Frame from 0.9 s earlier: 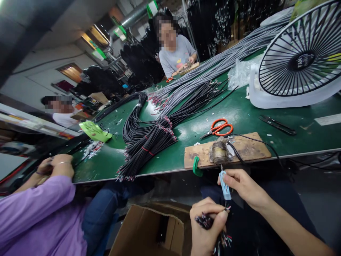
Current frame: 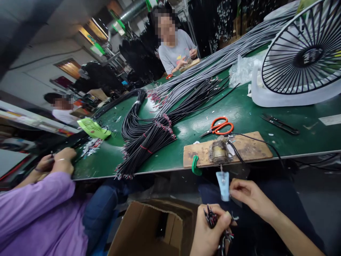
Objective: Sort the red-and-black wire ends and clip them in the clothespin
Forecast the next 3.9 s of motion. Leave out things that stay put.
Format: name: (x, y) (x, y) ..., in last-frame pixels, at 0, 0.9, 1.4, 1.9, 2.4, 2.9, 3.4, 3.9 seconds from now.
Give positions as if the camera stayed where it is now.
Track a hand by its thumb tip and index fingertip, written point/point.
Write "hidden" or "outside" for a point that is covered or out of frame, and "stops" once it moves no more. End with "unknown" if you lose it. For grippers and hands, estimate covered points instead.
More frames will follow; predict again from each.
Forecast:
bundle of black cables with stripped ends: (214, 221) (212, 230) (212, 228) (214, 221) (214, 218) (209, 219) (209, 213) (211, 224)
left hand: (228, 214)/(225, 220) (221, 220)/(226, 231) (221, 217)/(226, 228) unknown
right hand: (229, 191)/(229, 196) (230, 212)/(229, 220) (228, 217)/(224, 214) (233, 206)/(226, 207) (231, 214)/(229, 217) (225, 172)/(213, 181) (228, 168)/(216, 186) (229, 201)/(227, 208)

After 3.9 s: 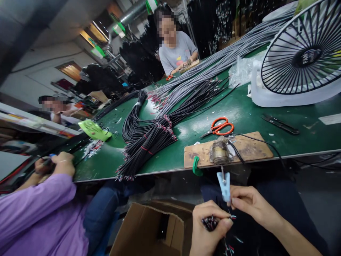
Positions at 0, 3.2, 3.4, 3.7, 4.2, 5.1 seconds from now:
bundle of black cables with stripped ends: (212, 225) hidden (216, 230) (216, 228) (210, 235) (210, 226)
right hand: (230, 201)/(228, 209) (230, 195)/(225, 204) (228, 194)/(224, 203) (227, 194)/(224, 202) (226, 193)/(226, 204) (227, 214)/(226, 221)

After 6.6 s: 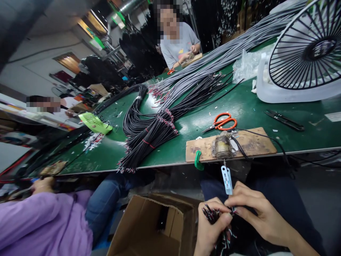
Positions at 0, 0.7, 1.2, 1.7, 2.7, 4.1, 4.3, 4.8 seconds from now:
bundle of black cables with stripped ends: (214, 218) (216, 216) (213, 215) (214, 216) (212, 203) (217, 215) stops
left hand: (231, 217)/(232, 218) (226, 210)/(227, 215) (222, 208)/(227, 216) (230, 216)/(232, 220) (227, 199)/(227, 205) (229, 210)/(227, 212) (232, 211)/(231, 213) (237, 211)/(235, 211)
right hand: (234, 208)/(226, 210) (236, 203)/(231, 208) (232, 202)/(231, 210) (234, 212)/(233, 218) (235, 167)/(226, 186) (235, 202)/(231, 208) (234, 202)/(233, 209) (232, 195)/(233, 203)

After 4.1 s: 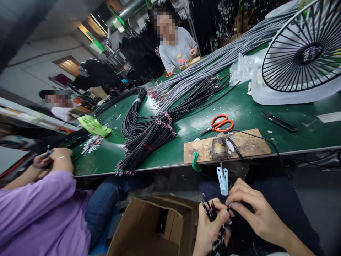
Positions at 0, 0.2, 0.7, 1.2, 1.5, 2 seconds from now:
bundle of black cables with stripped ends: (214, 215) (213, 215) (212, 214) (207, 205) (208, 206) (220, 215)
left hand: (225, 211)/(224, 213) (228, 211)/(228, 213) (232, 211)/(231, 211) (225, 198)/(226, 200) (225, 199)/(226, 203) (235, 211)/(229, 214)
right hand: (231, 202)/(227, 208) (230, 202)/(229, 209) (228, 195)/(229, 203) (221, 170)/(219, 185) (233, 166)/(223, 180) (225, 199)/(226, 209)

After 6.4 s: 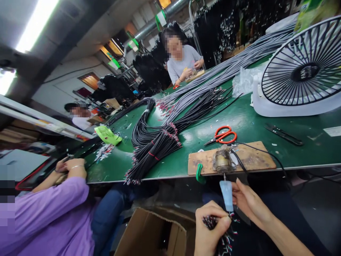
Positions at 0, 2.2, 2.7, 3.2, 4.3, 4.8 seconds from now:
bundle of black cables with stripped ends: (213, 224) (222, 245) (222, 246) (216, 234) (211, 218) (211, 220)
right hand: (234, 180)/(226, 196) (234, 228)/(228, 223) (234, 227)/(229, 222) (230, 223)/(231, 231) (228, 181)/(224, 197) (235, 182)/(225, 196)

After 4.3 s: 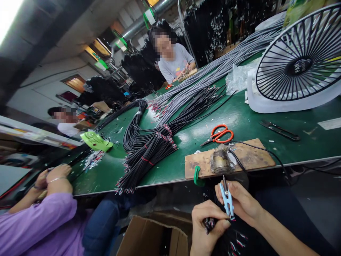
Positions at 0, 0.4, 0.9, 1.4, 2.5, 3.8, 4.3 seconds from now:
bundle of black cables with stripped ends: (212, 225) (213, 227) (220, 237) (216, 235) (218, 239) (233, 244) (228, 248)
left hand: (231, 221)/(233, 221) (232, 222)/(233, 223) (234, 234)/(226, 230) unknown
right hand: (228, 184)/(225, 200) (235, 183)/(226, 198) (225, 225)/(225, 231) (230, 219)/(231, 231) (231, 215)/(229, 217) (238, 234)/(242, 237) (235, 229)/(240, 234)

